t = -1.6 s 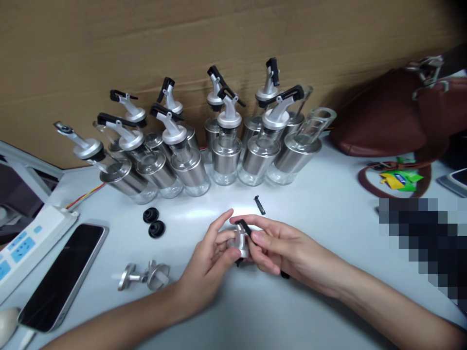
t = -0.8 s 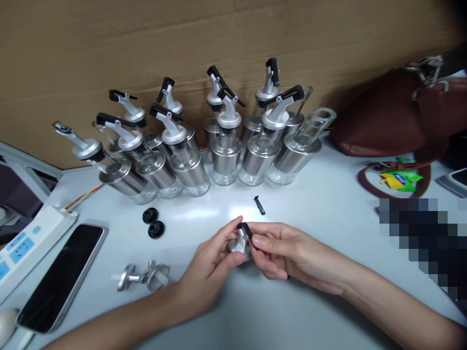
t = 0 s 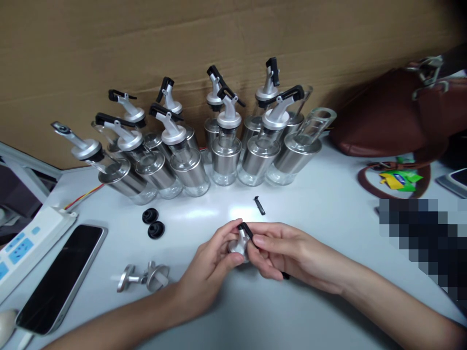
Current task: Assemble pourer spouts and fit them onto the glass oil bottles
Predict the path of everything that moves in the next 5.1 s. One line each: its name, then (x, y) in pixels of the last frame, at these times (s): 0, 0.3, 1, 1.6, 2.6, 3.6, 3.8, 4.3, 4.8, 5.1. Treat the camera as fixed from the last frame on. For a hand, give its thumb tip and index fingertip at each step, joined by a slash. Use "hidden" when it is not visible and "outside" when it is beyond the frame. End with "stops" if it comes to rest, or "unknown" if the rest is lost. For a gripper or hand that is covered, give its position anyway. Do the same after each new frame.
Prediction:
silver pourer spout with black lever: (240, 241) (240, 241) (240, 244) (241, 249) (240, 247) (296, 250) (308, 264) (329, 282) (293, 242) (306, 236)
glass oil bottle with steel sleeve: (115, 152) (115, 152) (115, 152) (115, 152) (115, 152) (115, 152) (115, 152) (115, 152) (106, 143) (41, 150)
left hand: (241, 253)/(243, 224) (240, 254)/(242, 223) (241, 257)/(241, 225) (244, 264)/(243, 231) (245, 261)/(229, 219) (239, 243)/(240, 238) (245, 249)/(245, 245) unknown
right hand: (248, 236)/(235, 246) (249, 237)/(235, 249) (251, 246)/(231, 244) (254, 254)/(233, 254) (241, 247)/(235, 257) (268, 220)/(272, 247) (276, 232)/(277, 259) (298, 244)/(304, 277) (290, 244)/(290, 224) (314, 203)/(283, 198)

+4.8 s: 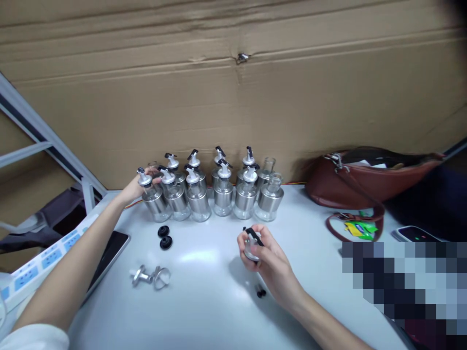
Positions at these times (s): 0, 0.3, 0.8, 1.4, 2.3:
silver pourer spout with black lever: (252, 245) (260, 243) (269, 256) (252, 230) (237, 232)
glass oil bottle with steel sleeve: (155, 177) (127, 177) (144, 223) (221, 274) (230, 288)
left hand: (162, 170)/(161, 176) (138, 169)/(129, 172) (145, 223)/(134, 205) (232, 273)/(224, 253) (241, 317)/(225, 227)
right hand: (248, 242)/(254, 237) (260, 221)/(252, 221) (283, 224)/(255, 256) (251, 243)/(245, 228) (236, 265)/(237, 233)

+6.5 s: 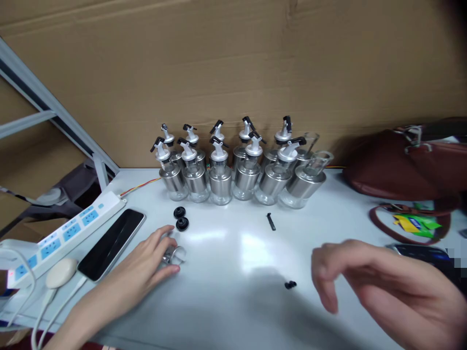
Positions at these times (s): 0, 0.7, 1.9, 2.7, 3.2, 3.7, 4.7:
silver spout body: (176, 256) (229, 256) (281, 235) (294, 255) (319, 284) (311, 290) (270, 244)
silver spout body: hidden (183, 237) (183, 237) (183, 237) (183, 237) (183, 237) (222, 255)
small black spout insert: (290, 285) (290, 285) (290, 285) (290, 285) (290, 283) (289, 282) (247, 242)
left hand: (173, 264)/(173, 253) (216, 245)/(222, 248) (141, 234)/(135, 240) (128, 262)/(115, 256) (129, 260)/(113, 243) (171, 248)/(153, 228) (240, 265)/(236, 244)

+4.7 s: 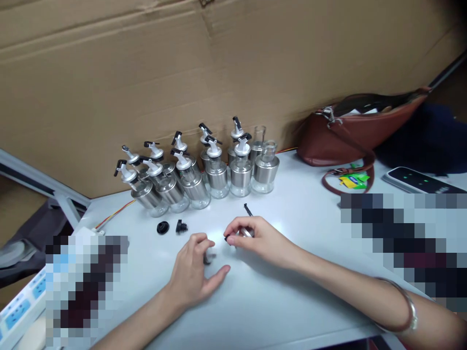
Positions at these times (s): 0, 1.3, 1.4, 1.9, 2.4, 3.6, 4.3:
silver spout body: (245, 232) (247, 245) (246, 248) (240, 255) (238, 260) (240, 266) (235, 247)
silver spout body: (207, 257) (229, 246) stops
small black spout insert: (226, 237) (228, 249) (230, 252) (233, 258) hidden hidden (231, 272)
left hand: (225, 261)/(217, 242) (228, 252)/(228, 252) (229, 256)/(230, 253) (231, 262)/(231, 267) (235, 265)/(229, 269) (244, 274)/(247, 277) (239, 277)/(234, 264)
right hand: (226, 240)/(226, 241) (233, 220)/(240, 239) (233, 224)/(238, 243) (234, 230)/(238, 249) (233, 237)/(238, 256) (233, 245)/(238, 261) (242, 233)/(239, 242)

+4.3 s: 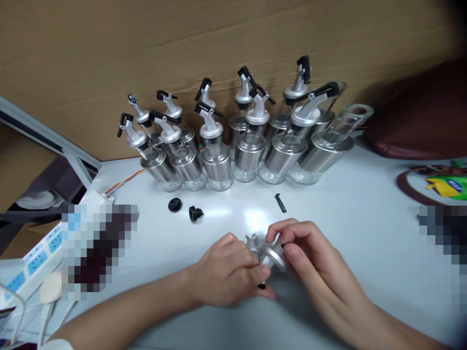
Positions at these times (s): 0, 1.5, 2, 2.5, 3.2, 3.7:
silver spout body: (272, 255) (269, 249) (272, 256) (271, 254) (267, 250) (263, 248)
small black spout insert: (262, 285) hidden (250, 261) (250, 262) (247, 252) (241, 246)
left hand: (277, 299)/(266, 275) (252, 263)/(261, 256) (262, 270)/(248, 268) (260, 266)/(240, 273) (252, 256)/(239, 268) (245, 249)/(240, 261)
right hand: (286, 239)/(280, 251) (294, 244)/(285, 254) (295, 247)/(287, 250) (288, 243)/(284, 250) (284, 246)/(281, 250) (284, 250)/(279, 255)

